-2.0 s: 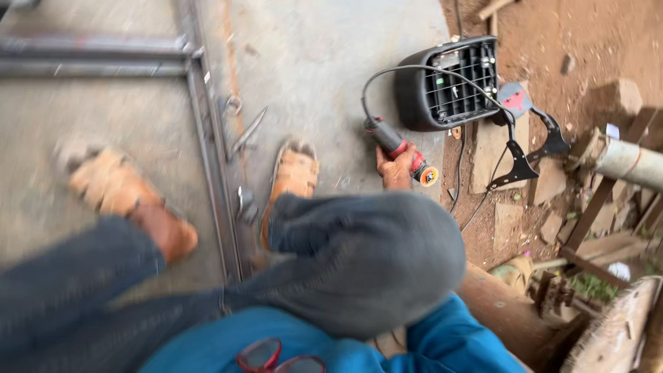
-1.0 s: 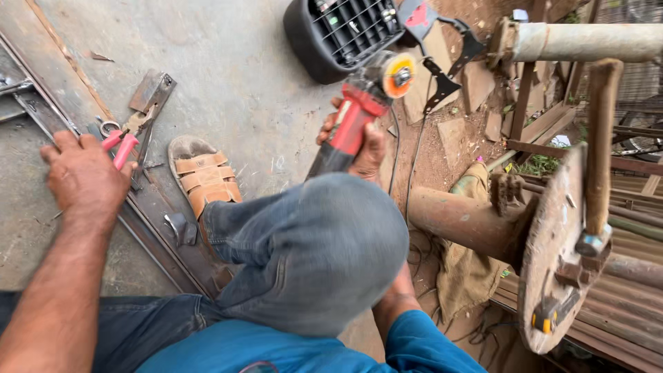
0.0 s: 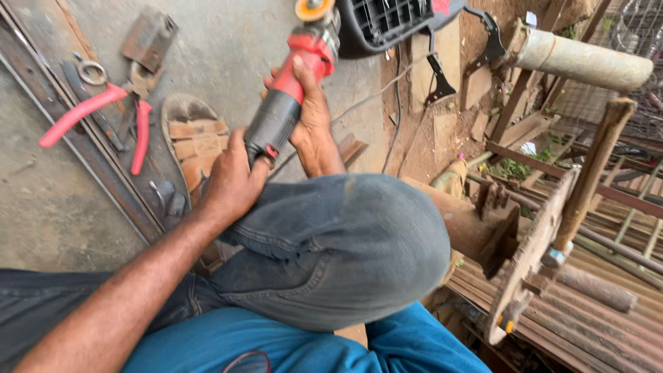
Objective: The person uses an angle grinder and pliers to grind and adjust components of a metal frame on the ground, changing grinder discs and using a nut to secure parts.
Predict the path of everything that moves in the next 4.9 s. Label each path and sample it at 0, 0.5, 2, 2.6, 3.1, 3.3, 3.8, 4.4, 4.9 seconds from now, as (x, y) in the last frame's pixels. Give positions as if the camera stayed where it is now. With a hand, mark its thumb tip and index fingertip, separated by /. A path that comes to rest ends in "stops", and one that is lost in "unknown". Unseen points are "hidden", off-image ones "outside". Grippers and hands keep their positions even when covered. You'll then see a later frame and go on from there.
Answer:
red and black angle grinder: (293, 85) (304, 95) (298, 87) (298, 91) (299, 94) (300, 99) (279, 92) (261, 77) (259, 78)
pink-handled pliers: (124, 102) (113, 99) (81, 103) (69, 90) (95, 87) (131, 113) (179, 150) (176, 142) (173, 143)
rusty metal bracket: (149, 38) (149, 38) (149, 38) (149, 38) (161, 38) (185, 50) (202, 106) (195, 104) (184, 111)
small worn orange grinder disc: (314, 7) (324, 20) hidden hidden hidden (300, 37) (231, 80) (212, 74) (211, 75)
metal grinder lock nut: (314, 2) (324, 17) hidden hidden hidden hidden hidden hidden hidden
left hand: (266, 157)/(248, 129) (128, 135)/(109, 118) (100, 165)/(71, 121) (78, 151)/(52, 120) (95, 135)/(63, 98) (128, 149)/(106, 118) (187, 169)/(155, 151) (184, 163)/(165, 159) (181, 163)/(164, 158)
right hand: (300, 66)/(288, 67) (307, 75)/(299, 74) (298, 73)/(294, 67) (300, 74)/(294, 68) (298, 80)/(293, 75) (294, 90)/(291, 85) (279, 114)/(296, 78) (268, 102)/(272, 60) (270, 103)/(273, 59)

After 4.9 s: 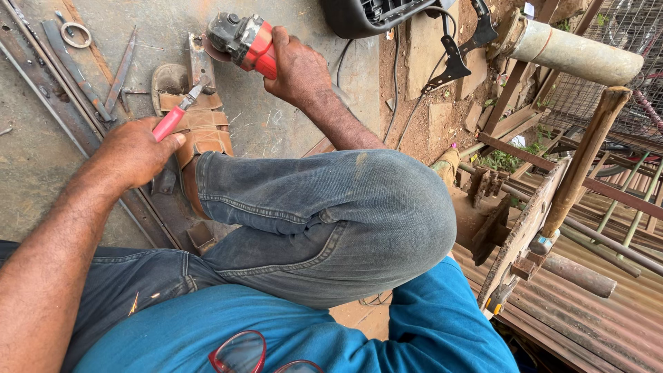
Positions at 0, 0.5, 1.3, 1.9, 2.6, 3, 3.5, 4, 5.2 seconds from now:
red and black angle grinder: (264, 54) (259, 42) (253, 37) (253, 38) (254, 42) (246, 32) (254, 39) (250, 37) (258, 46)
small worn orange grinder disc: (214, 48) (209, 37) (201, 29) (201, 32) (203, 35) (194, 21) hidden hidden hidden
right hand: (274, 80)/(279, 34) (267, 69)/(272, 22) (262, 63)/(266, 19) (264, 63)/(269, 16) (264, 66)/(269, 21) (257, 49)/(263, 11) (266, 52)/(268, 31) (265, 52)/(266, 35) (272, 62)/(281, 47)

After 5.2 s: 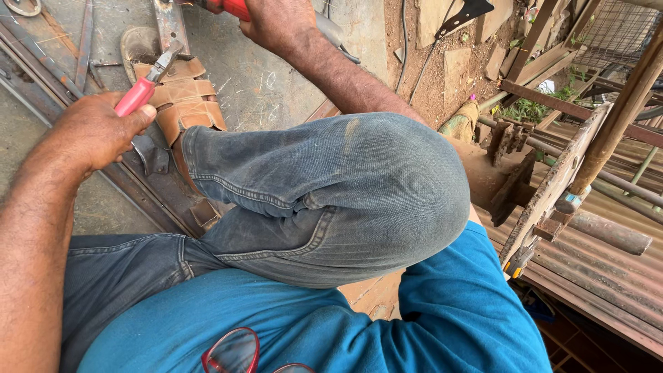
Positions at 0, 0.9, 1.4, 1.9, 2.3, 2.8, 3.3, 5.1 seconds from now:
red and black angle grinder: (234, 7) (238, 13) (240, 17) (233, 12) (240, 10) (226, 3) (230, 7) (286, 31)
pink-handled pliers: (143, 88) (147, 87) (141, 84) (139, 84) (143, 83) (141, 81) (135, 81) (102, 75)
rusty metal bracket: (171, 27) (179, 30) (168, 28) (165, 28) (169, 27) (172, 28) (166, 28) (128, 20)
left hand: (152, 113)/(135, 107) (156, 114)/(139, 114) (152, 109)/(131, 104) (148, 105)/(133, 104) (152, 106)/(134, 106) (150, 106)/(132, 104) (146, 107)/(124, 105) (92, 85)/(125, 99)

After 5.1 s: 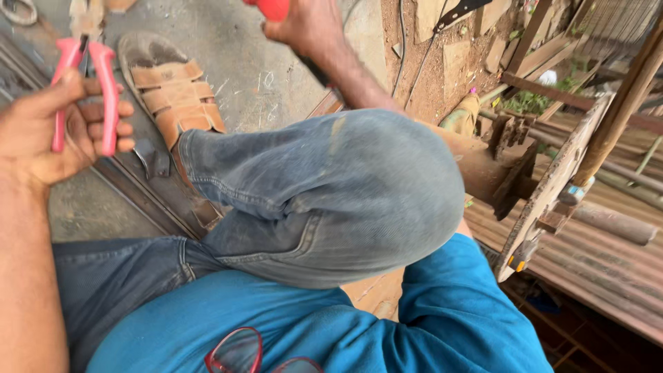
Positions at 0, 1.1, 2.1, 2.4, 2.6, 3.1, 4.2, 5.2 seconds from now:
red and black angle grinder: (275, 9) (287, 32) outside outside outside (246, 1) hidden hidden
pink-handled pliers: (85, 64) (97, 70) hidden hidden hidden (110, 123) stops
rusty metal bracket: (109, 5) outside outside stops
left hand: (77, 74)/(112, 89) (125, 94)/(110, 96) (258, 83)/(242, 12) (248, 75)/(244, 9) (253, 71)/(231, 32) (206, 61)/(186, 35) unknown
right hand: (269, 30)/(289, 6) (268, 40)/(277, 19) outside outside outside (244, 10)/outside (70, 143)/outside (123, 111)/(101, 69)

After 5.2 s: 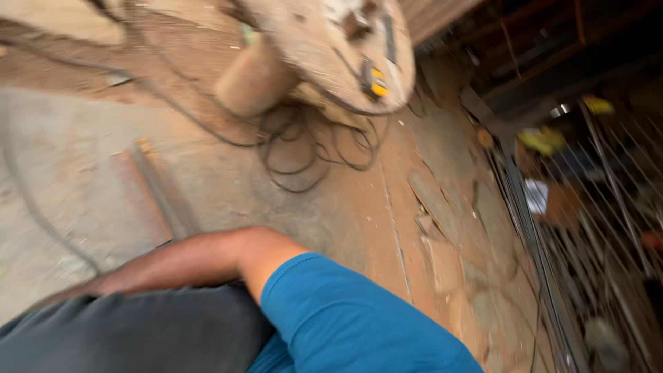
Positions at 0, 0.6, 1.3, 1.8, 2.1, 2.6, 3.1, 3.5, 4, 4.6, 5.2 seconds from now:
red and black angle grinder: hidden outside (16, 232) (11, 299) (12, 297) (17, 306) (47, 312) (49, 298) (55, 309) (70, 298) (82, 305)
left hand: outside (17, 237)/(86, 186) outside outside outside outside outside/(8, 285) outside outside/(8, 302) outside/(21, 297) (5, 349)/(46, 293)
right hand: (13, 327)/outside (180, 157)/(176, 139) (42, 223)/(23, 212) (16, 309)/(14, 293) (17, 307)/(19, 287) outside outside outside outside/(1, 295) outside outside/(17, 319)

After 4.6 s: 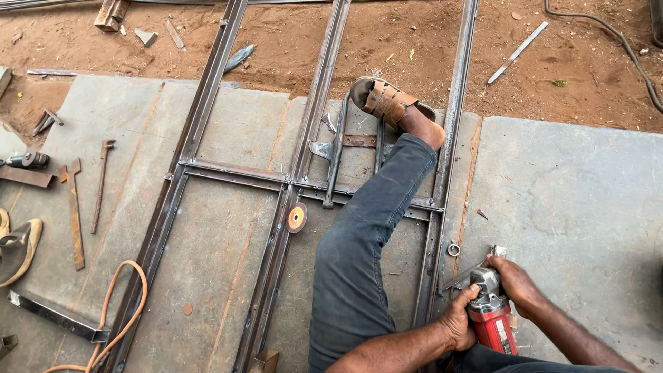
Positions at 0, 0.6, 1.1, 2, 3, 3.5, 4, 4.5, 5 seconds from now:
red and black angle grinder: (492, 319) (490, 329) (496, 332) (484, 322) (486, 327) (499, 338) (497, 336) (517, 320) (550, 323)
small worn orange grinder disc: hidden hidden hidden hidden (504, 283) (524, 273) (598, 325) (584, 326) (584, 326)
metal grinder lock nut: hidden hidden hidden hidden (511, 283) (526, 305) hidden hidden hidden
left hand: (473, 285)/(499, 294) (473, 292)/(499, 306) (480, 297)/(502, 305) (450, 280)/(494, 315) (448, 274)/(491, 290) (469, 279)/(511, 315) (474, 289)/(510, 309) (456, 255)/(466, 257) (419, 224)/(413, 216)
right hand: (492, 258)/(482, 271) (482, 260)/(476, 286) (496, 269)/(486, 282) (541, 305)/(530, 300) (540, 300)/(505, 288) (536, 283)/(530, 281) (581, 329)/(603, 318) (504, 351)/(509, 336) outside

